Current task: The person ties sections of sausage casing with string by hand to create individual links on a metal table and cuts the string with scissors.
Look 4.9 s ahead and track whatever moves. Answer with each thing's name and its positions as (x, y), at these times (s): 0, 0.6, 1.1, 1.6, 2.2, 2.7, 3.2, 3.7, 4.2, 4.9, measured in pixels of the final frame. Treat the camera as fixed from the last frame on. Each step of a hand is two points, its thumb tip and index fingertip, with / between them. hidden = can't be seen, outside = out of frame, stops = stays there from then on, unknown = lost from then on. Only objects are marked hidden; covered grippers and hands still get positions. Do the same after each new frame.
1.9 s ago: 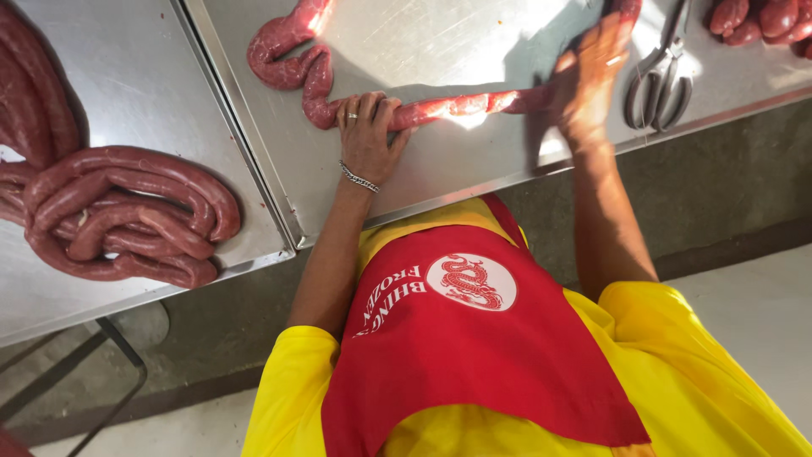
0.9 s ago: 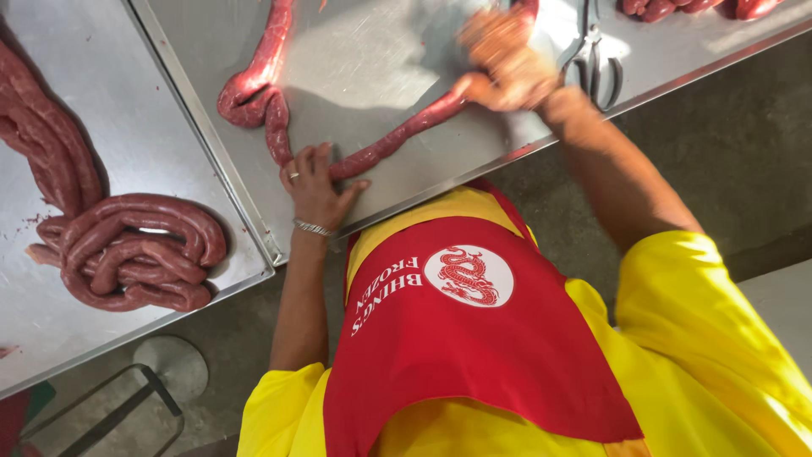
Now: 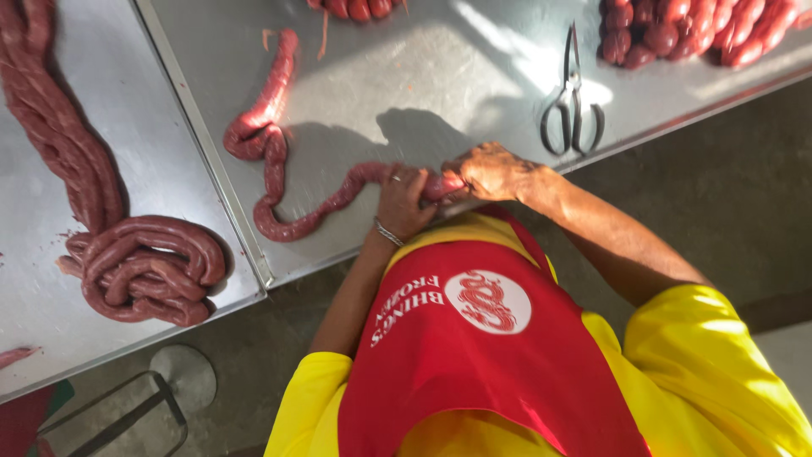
long red sausage: (298, 228) (287, 223) (292, 235) (287, 232) (283, 236) (282, 224) (297, 231) (294, 221) (291, 224) (297, 229)
thin white string: hidden (475, 133) (585, 170) (563, 96) (572, 209) (575, 225) (530, 117) (593, 182) (621, 213) (605, 157)
left hand: (442, 202)/(426, 167) (438, 187)/(415, 182) (458, 154)/(438, 127) (457, 142)/(460, 150) (450, 130)/(447, 146) (446, 132)/(452, 156) (440, 153)/(442, 161) (442, 145)/(446, 161) (431, 137)/(443, 156) (444, 141)/(443, 163)
right hand: (456, 194)/(457, 173) (514, 165)/(507, 154) (705, 177)/(691, 178) (504, 128)/(508, 59) (648, 213)/(639, 206) (598, 236)/(593, 240) (468, 116)/(436, 84) (615, 209)/(604, 195) (576, 231)/(573, 237) (570, 232)/(560, 212)

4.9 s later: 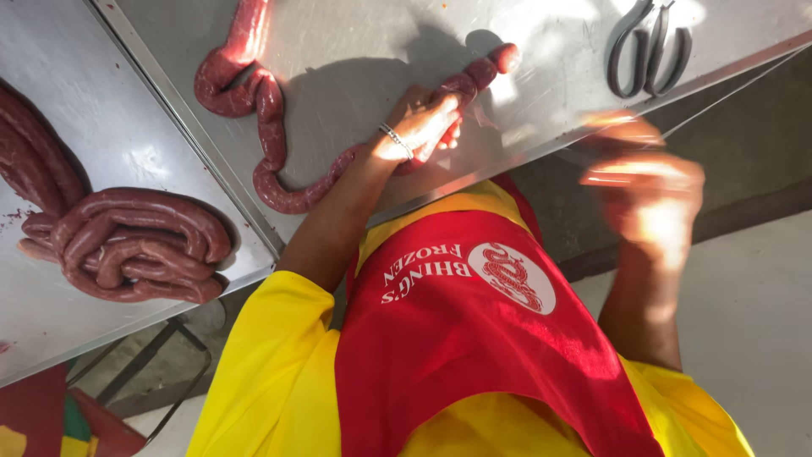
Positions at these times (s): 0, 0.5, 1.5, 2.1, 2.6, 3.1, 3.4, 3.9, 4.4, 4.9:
long red sausage: (289, 202) (281, 207) (295, 201) (293, 196) (310, 199) (308, 195) (302, 186) (311, 192) (331, 188) (377, 180)
thin white string: (679, 124) (544, 197) (484, 124) (566, 179) (516, 158) (457, 132) (510, 174) (470, 86) (437, 139) (664, 134)
left hand: (458, 90)/(456, 116) (455, 83)/(455, 109) (450, 89)/(446, 113) (438, 103)/(443, 119) (429, 128)/(411, 107) (403, 104)/(411, 133) (391, 102)/(405, 121) (399, 125)/(404, 121) (398, 104)/(406, 136) (379, 103)/(378, 122)
right hand: (621, 214)/(612, 191) (573, 211)/(571, 212) (501, 163)/(492, 131) (597, 246)/(586, 237) (583, 50)/outside (578, 161)/(569, 121) (565, 212)/(565, 203) (617, 35)/(613, 6) (513, 175)/(494, 141) (573, 197)/(572, 199)

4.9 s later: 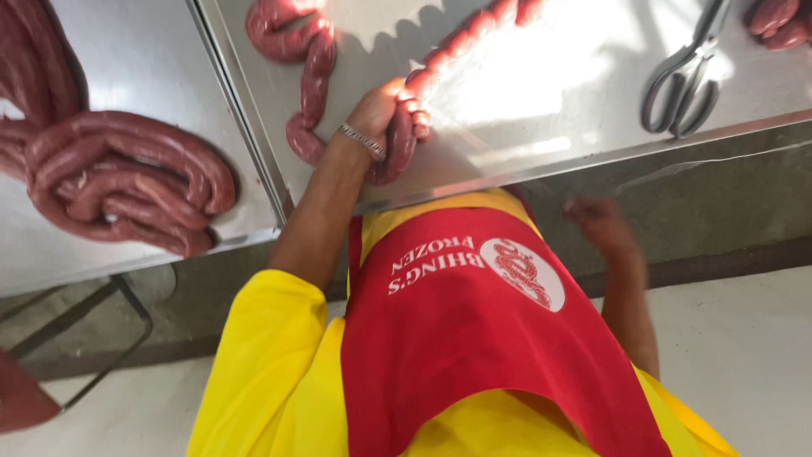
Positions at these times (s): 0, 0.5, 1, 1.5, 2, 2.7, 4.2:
long red sausage: (396, 159) (397, 162) (401, 156) (406, 156) (408, 147) (422, 139) (430, 134)
thin white string: (660, 173) (665, 90) (641, 140) (684, 201) (639, 98) (595, 171) (501, 138)
left hand: (416, 81)/(412, 100) (423, 91)/(429, 108) (420, 86)/(423, 97) (419, 88)/(425, 101) (432, 87)/(447, 103) (441, 89)/(450, 97) (443, 80)/(456, 90)
right hand: (569, 214)/(566, 217) (538, 49)/(550, 6) (686, 178)/(694, 153) (611, 208)/(608, 217) (469, 60)/(470, 15) (597, 216)/(591, 191) (534, 171)/(532, 144)

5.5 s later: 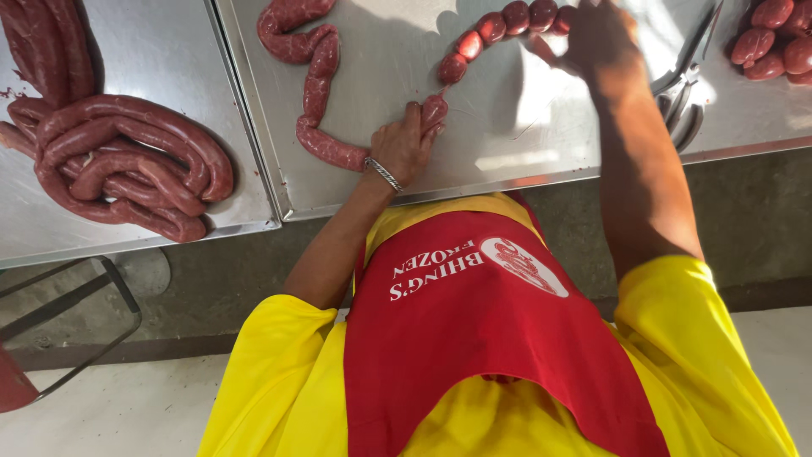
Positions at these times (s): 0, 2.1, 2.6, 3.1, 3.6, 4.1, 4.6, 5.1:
long red sausage: (431, 114) (434, 105) (472, 81) (473, 93) (453, 85) (445, 85) (442, 101) (437, 104)
thin white string: (666, 86) hidden (443, 105) (438, 129) (455, 136) (481, 121) (527, 162) (562, 206)
left hand: (435, 127)/(417, 113) (447, 112)/(440, 121) (468, 91)/(473, 100) (467, 115)/(465, 112) (465, 103)/(462, 105) (447, 85)/(447, 114) (446, 101)/(448, 118) (440, 102)/(449, 117)

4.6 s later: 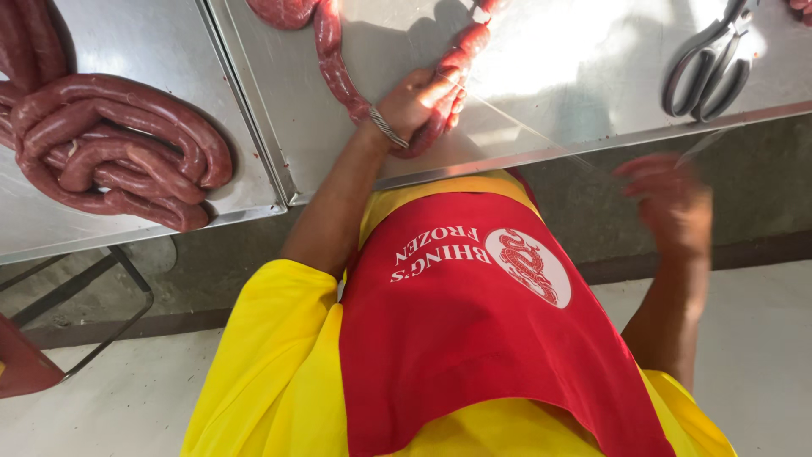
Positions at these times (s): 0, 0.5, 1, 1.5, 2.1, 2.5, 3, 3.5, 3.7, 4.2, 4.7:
long red sausage: (450, 74) (445, 79) (455, 55) (443, 56) (445, 60) (455, 65) (453, 45) (436, 51) (432, 53) (445, 32) (423, 46)
thin white string: (546, 140) (582, 182) outside (766, 9) (691, 123) (552, 182) (778, 63) (505, 95) (567, 172) (648, 156) (668, 58)
left hand: (454, 74)/(457, 93) (448, 76)/(458, 91) (454, 89)/(440, 82) (440, 68)/(450, 77) (446, 74)/(450, 99) (435, 57)/(453, 83) (445, 80)/(445, 86) (444, 61)/(447, 95) (437, 65)/(444, 90) (436, 82)/(436, 58) (429, 62)/(426, 66)
right hand: (655, 191)/(643, 189) (605, 198)/(596, 206) (648, 10)/outside outside (714, 161)/(711, 136) (587, 206)/(582, 213) outside (626, 157)/(610, 136) (634, 204)/(627, 203) (681, 165)/(669, 167) (446, 61)/(424, 27)

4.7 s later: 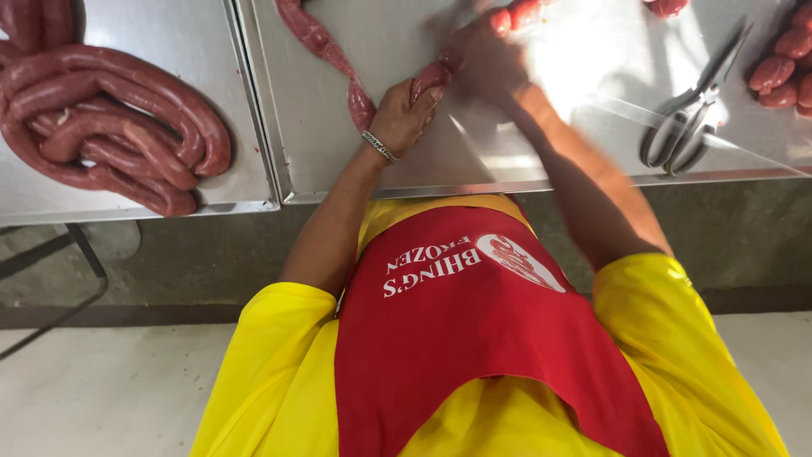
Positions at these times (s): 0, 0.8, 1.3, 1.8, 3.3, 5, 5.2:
long red sausage: (434, 76) (428, 73) (430, 56) (429, 61) (409, 71) (397, 70) (387, 64)
thin white string: (647, 117) (546, 210) (621, 189) (626, 143) hidden (649, 114) (620, 130)
left hand: (438, 92)/(434, 95) (420, 81)/(422, 102) (431, 108)/(422, 79) (416, 95)/(415, 94) (403, 89)/(406, 105) (399, 92)/(410, 106) (398, 95)/(404, 108)
right hand: (453, 93)/(437, 60) (602, 252)/(596, 245) (678, 174)/(673, 173) (443, 78)/(427, 32) (502, 1)/outside (443, 36)/outside (462, 92)/(426, 28)

